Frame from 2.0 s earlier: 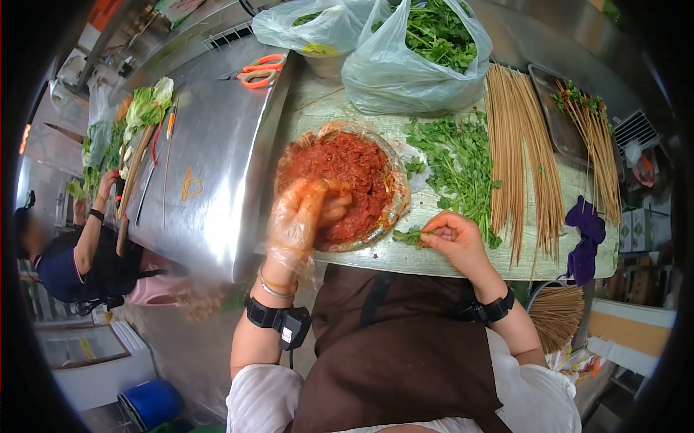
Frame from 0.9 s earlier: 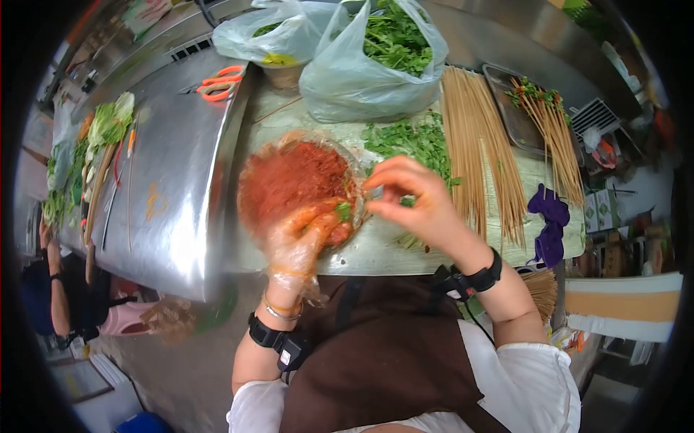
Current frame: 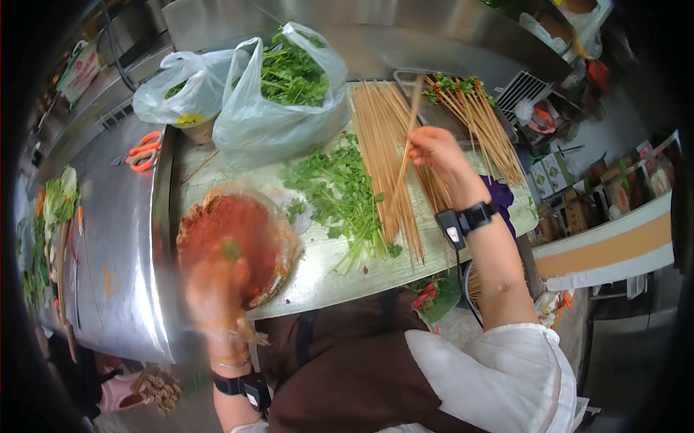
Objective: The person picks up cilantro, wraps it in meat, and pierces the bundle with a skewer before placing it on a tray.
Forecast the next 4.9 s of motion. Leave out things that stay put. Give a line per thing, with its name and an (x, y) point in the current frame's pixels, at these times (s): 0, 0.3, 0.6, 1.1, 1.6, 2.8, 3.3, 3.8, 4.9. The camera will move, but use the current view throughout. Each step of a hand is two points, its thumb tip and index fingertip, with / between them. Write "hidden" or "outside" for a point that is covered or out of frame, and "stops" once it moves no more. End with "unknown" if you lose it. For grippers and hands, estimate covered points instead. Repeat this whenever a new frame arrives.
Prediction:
folded cilantro bundle: (230, 251) (232, 228) (248, 235) (278, 254) (272, 249) (238, 236) (232, 235) (207, 246) (447, 91)
marinated meat slice: (232, 267) (237, 243) (257, 254) (276, 272) (271, 265) (242, 250) (235, 247) (202, 235) (445, 84)
pair of bamboo skewers: (408, 152) (347, 196) (355, 234) (353, 199) (363, 189) (358, 294) (355, 300) (352, 219) (477, 121)
left hand: (222, 263)/(219, 255) (219, 260)/(218, 247) (233, 262)/(231, 251) (258, 274)/(259, 255) (243, 261)/(256, 247) (219, 259)/(223, 243) (220, 257)/(218, 241) (171, 254)/(167, 231) (184, 260)/(173, 237)
right hand: (411, 136)/(408, 139) (379, 169)/(371, 168) (314, 254)/(305, 255) (334, 195)/(318, 212) (328, 193)/(316, 211) (283, 280)/(279, 274) (251, 270)/(248, 265) (380, 207)/(363, 209) (517, 138)/(503, 137)

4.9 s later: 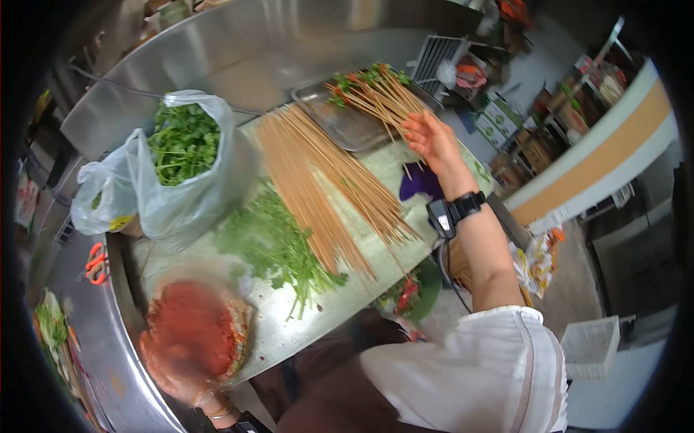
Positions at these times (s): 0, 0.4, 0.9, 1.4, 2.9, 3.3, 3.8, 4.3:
long cilantro sprig: hidden hidden hidden (286, 284) (260, 281) (264, 187) (238, 169) (248, 244)
left hand: (156, 357)/(142, 339) (158, 354)/(145, 339) (158, 357)/(153, 341) (160, 355)/(153, 344) (162, 355)/(156, 342) (162, 354)/(156, 342) (163, 353)/(159, 342) (171, 334)/(164, 319)
right hand: (430, 114)/(416, 118) (435, 193)/(441, 180) (439, 207)/(437, 193) (430, 197)/(434, 191) (281, 308)/(276, 305) (262, 155)/(260, 140) (285, 130)/(282, 127) (241, 192)/(238, 186)

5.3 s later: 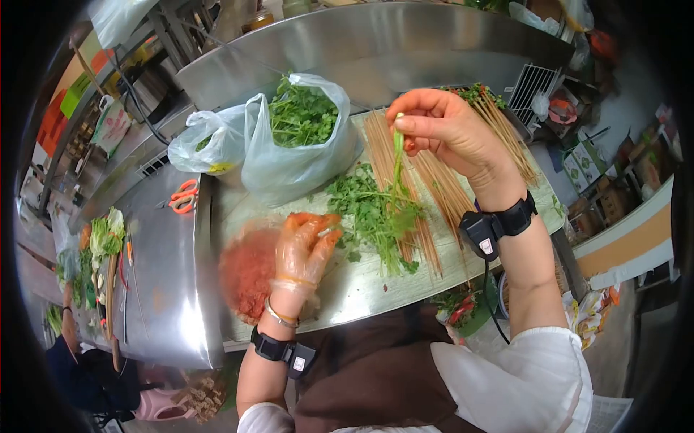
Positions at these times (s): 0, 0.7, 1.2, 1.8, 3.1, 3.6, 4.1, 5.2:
long cilantro sprig: (399, 184) (325, 249) (297, 260) (291, 282) (304, 293) (340, 281) (347, 280) (340, 287)
left hand: (325, 229)/(329, 220) (304, 260)/(308, 249) (272, 271)/(272, 265) (281, 274)/(283, 266) (296, 299)/(292, 296) (235, 310)/(232, 306) (233, 303)/(230, 304) (232, 310)/(226, 303)
right hand: (399, 124)/(388, 118) (310, 238)/(314, 233) (300, 265)/(292, 249) (292, 268)/(289, 259) (311, 293)/(306, 285) (349, 278)/(348, 271) (355, 278)/(355, 273) (349, 284)/(348, 277)

